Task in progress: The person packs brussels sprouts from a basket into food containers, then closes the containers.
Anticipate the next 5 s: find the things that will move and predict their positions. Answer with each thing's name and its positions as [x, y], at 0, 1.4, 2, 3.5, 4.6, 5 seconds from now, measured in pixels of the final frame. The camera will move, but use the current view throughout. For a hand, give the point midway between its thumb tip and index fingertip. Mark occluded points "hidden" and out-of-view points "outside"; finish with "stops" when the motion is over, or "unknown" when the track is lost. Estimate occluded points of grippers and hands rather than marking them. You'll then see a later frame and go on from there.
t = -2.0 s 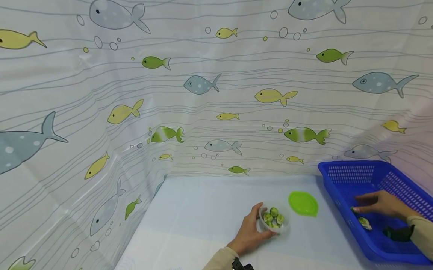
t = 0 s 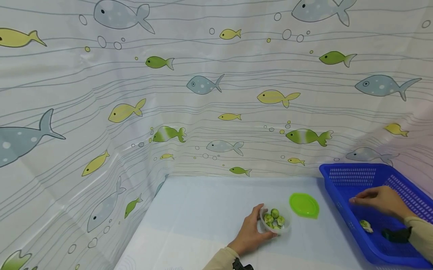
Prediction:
small brussels sprout: [353, 201] [328, 182] [304, 190] [280, 219] [275, 219] [275, 220]
right hand: [353, 201] [326, 185] [302, 191] [275, 222] [271, 222] [270, 221]

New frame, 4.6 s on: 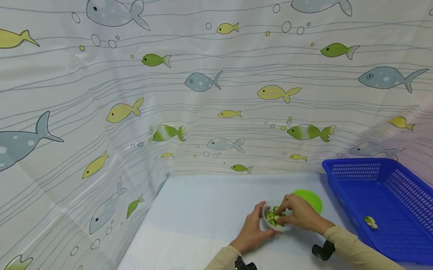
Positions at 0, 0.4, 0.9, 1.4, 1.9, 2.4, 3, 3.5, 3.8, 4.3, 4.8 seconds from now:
right hand: [273, 220] [272, 219] [273, 219] [276, 213] [315, 190] [349, 196] [366, 216] [369, 223] [368, 223] [365, 221] [364, 221]

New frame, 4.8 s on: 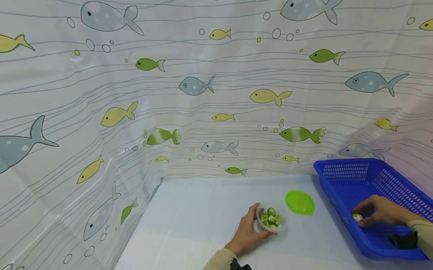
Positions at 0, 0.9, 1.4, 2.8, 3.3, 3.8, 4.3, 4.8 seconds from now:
leafy brussels sprout: [357, 218] [360, 202] [354, 197] [327, 192] [316, 196] [295, 205] [281, 208] [278, 214]
right hand: [354, 220] [357, 204] [351, 200] [325, 193] [313, 199] [291, 206] [276, 210] [273, 216]

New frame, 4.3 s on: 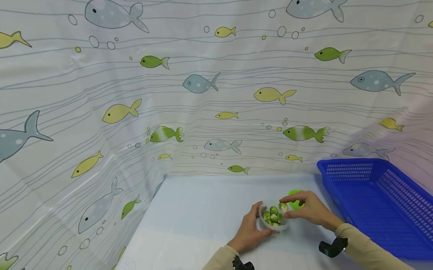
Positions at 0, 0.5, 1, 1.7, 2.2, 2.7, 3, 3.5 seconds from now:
leafy brussels sprout: [283, 207] [281, 212] [280, 214] [279, 215] [279, 218] stops
right hand: [279, 209] [276, 215] [275, 217] [274, 219] [275, 222] [276, 222] [278, 217] [299, 198]

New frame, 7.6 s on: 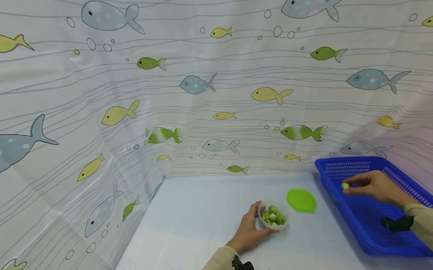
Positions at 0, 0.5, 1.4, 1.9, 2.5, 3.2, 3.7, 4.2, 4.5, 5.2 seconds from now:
pale brussels sprout: [345, 186] [333, 181] [297, 189] [279, 198] [264, 207] stops
right hand: [342, 190] [331, 183] [295, 193] [275, 200] [259, 210] stops

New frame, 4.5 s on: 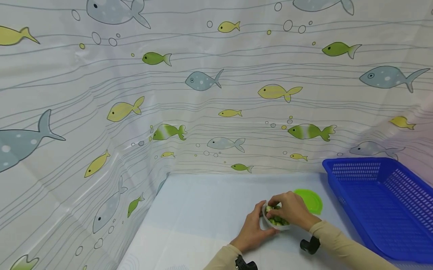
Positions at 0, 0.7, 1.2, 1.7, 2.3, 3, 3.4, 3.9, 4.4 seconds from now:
right hand: [264, 212] [265, 212] [267, 208] [296, 187] [334, 175] [349, 202] [348, 204] stops

